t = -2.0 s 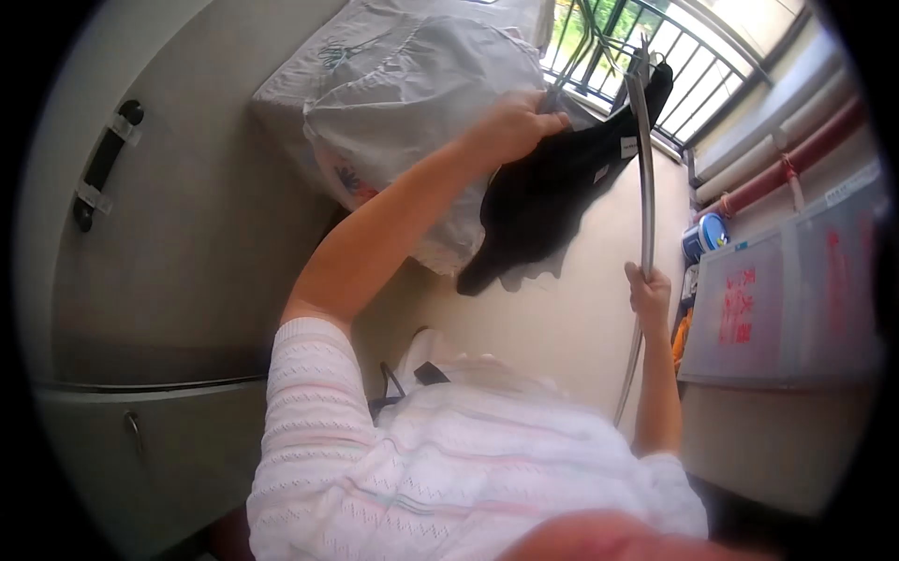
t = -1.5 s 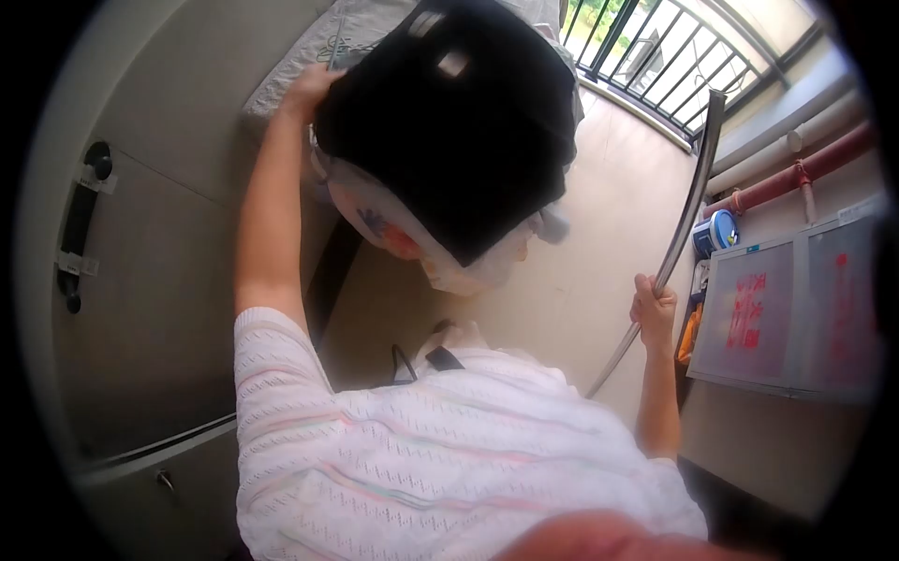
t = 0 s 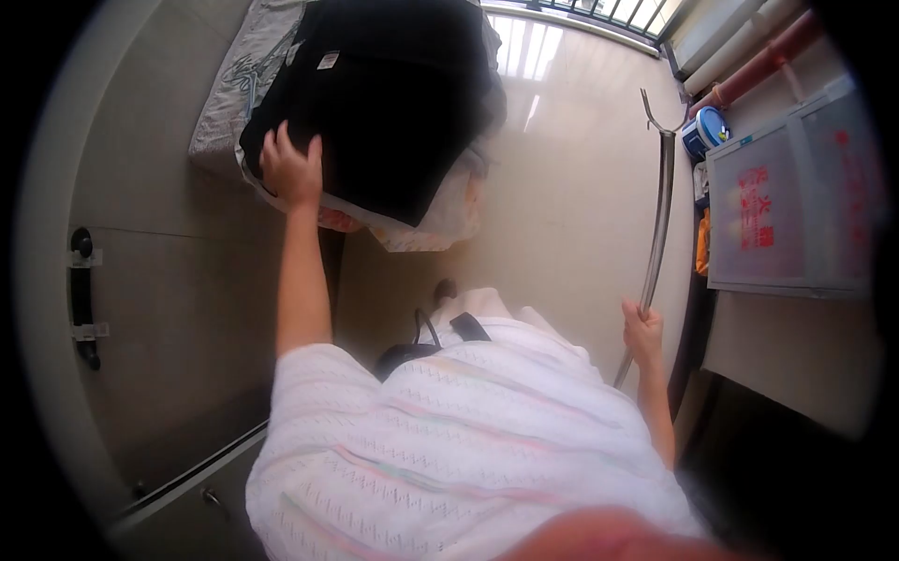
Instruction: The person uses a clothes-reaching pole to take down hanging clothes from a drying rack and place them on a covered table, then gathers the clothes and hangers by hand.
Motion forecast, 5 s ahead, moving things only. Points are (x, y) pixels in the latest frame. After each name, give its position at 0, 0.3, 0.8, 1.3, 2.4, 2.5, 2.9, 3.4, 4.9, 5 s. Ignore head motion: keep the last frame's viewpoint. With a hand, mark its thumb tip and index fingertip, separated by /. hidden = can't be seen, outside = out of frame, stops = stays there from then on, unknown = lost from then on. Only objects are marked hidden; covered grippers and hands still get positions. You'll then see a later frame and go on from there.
metal forked clothes pole: (660, 238) (637, 230) (624, 225) (686, 283) (857, 187) (867, 177) hidden hidden hidden hidden
left hand: (317, 137)/(288, 121) (366, 202)/(362, 207) (204, 381)/(210, 308) unknown
right hand: (628, 301)/(641, 323) (607, 287)/(617, 306) (607, 288)/(619, 309) (660, 335)/(661, 354) (801, 222)/(808, 223) (770, 257)/(772, 261) (717, 349)/(710, 355) unknown

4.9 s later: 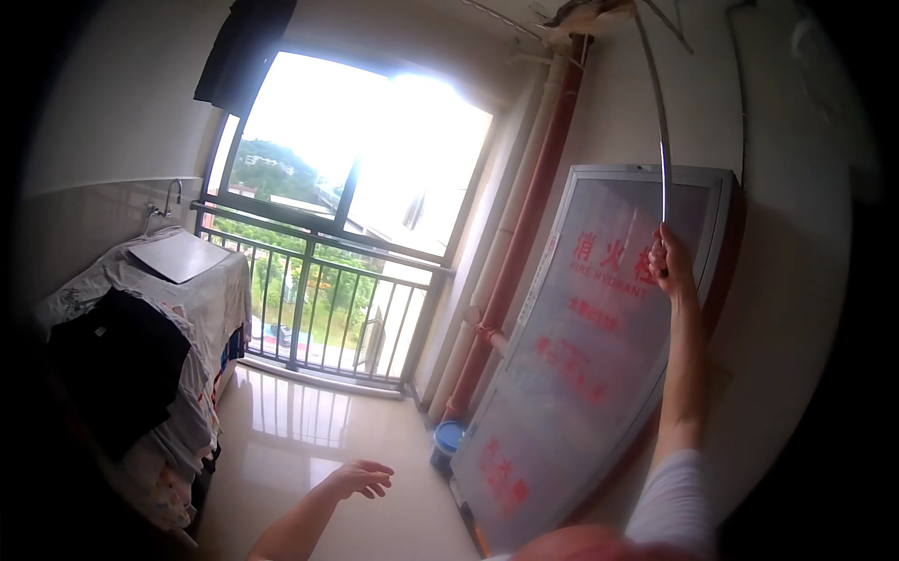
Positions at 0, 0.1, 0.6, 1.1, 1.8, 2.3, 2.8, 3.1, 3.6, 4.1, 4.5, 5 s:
metal forked clothes pole: (663, 126) (661, 126) (640, 114) (602, 83) (501, 317) (399, 480) (360, 440) (352, 450) (295, 441) (260, 416) (218, 382) (162, 353)
gray top and beige bra on green hangers: (593, 15) (594, 26) (619, 55) (583, 32) (501, 216) (380, 399) (308, 422) (272, 428) (224, 427) (195, 407) (163, 356) (99, 342)
left hand: (387, 476)/(391, 475) (388, 476)/(392, 476) (388, 480)/(391, 480) (369, 481)/(372, 483) (337, 413)/(345, 413) (328, 415)/(337, 417) (282, 468)/(287, 464) (236, 465)/(240, 459) (196, 468)/(200, 463) (174, 374)/(173, 369) (141, 334)/(145, 328) (67, 311)/(70, 307)
right hand: (666, 224)/(658, 237) (666, 227)/(657, 240) (645, 189)/(633, 202) (607, 135)/(594, 149) (497, 266)/(501, 277) (391, 449)/(395, 459) (355, 468)/(365, 476) (348, 477)/(360, 484) (292, 479)/(304, 489) (265, 469)/(276, 481) (228, 424)/(242, 434) (164, 401)/(172, 411)

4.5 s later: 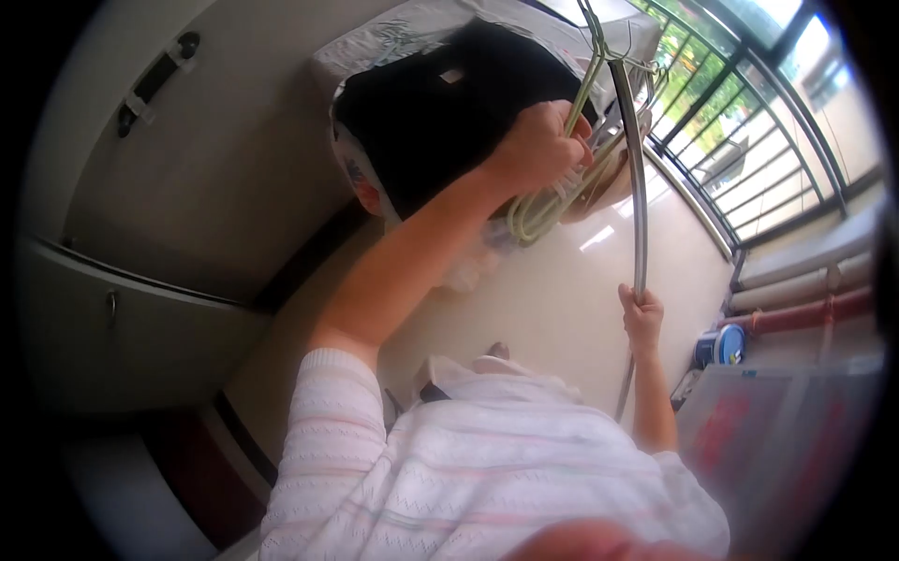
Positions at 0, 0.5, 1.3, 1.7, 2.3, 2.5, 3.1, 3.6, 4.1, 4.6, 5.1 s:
metal forked clothes pole: (641, 224) (568, 143) (297, 143) (183, 204) (116, 244) (120, 256) hidden hidden hidden hidden hidden
black garment on hanger: (442, 119) (442, 119) (442, 119) (442, 119) (442, 119) (442, 119) (442, 119) (442, 119) (442, 119) (396, 158) (398, 167)
gray top and beige bra on green hangers: (583, 168) (451, 107) (399, 81) (399, 81) (399, 81) (396, 86) (388, 101) (401, 83) (412, 72) (404, 75) (408, 78)
bundle of light-colored clothes on hangers: (457, 259) (457, 259) (457, 259) (457, 259) (457, 259) (457, 259) (457, 259) (457, 259) (457, 259) (457, 259) (419, 168)
left hand: (570, 147)/(578, 136) (378, 61)/(386, 54) (296, 161)/(299, 156) (176, 203)/(178, 203) (115, 238)/(121, 241) (125, 248)/(127, 249) (216, 209)/(218, 207) (311, 93)/(320, 91) (382, 61)/(391, 58) (368, 42)/(381, 34) (377, 58)/(386, 57)
right hand: (624, 286)/(633, 310) (545, 214)/(555, 236) (324, 218)/(334, 226) (234, 228)/(236, 220) (259, 213)/(264, 213) (272, 201)/(275, 203) (364, 41)/(372, 48) (385, 14)/(379, 19) (382, 23)/(385, 29) (390, 19)/(393, 23) (388, 30)/(391, 35)

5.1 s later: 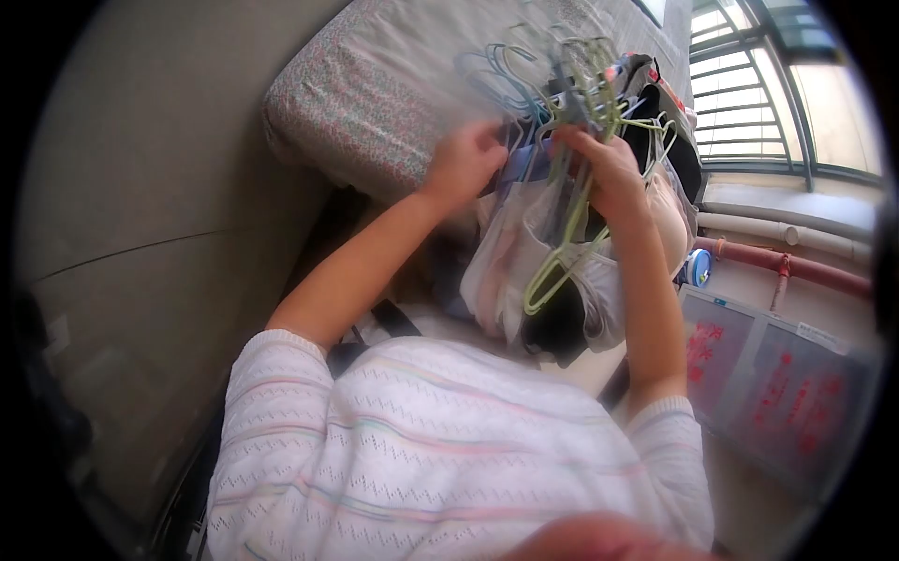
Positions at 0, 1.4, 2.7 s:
black garment on hanger: (556, 325) (559, 326) (684, 275)
gray top and beige bra on green hangers: (604, 252) (596, 244) (677, 384)
bundle of light-colored clothes on hangers: (506, 245) (514, 259) (570, 340)
left hand: (503, 152)/(496, 129) (485, 119)/(492, 101) (507, 325)/(518, 301)
right hand: (568, 130)/(562, 133) (571, 121)/(539, 110) (779, 391)/(786, 354)

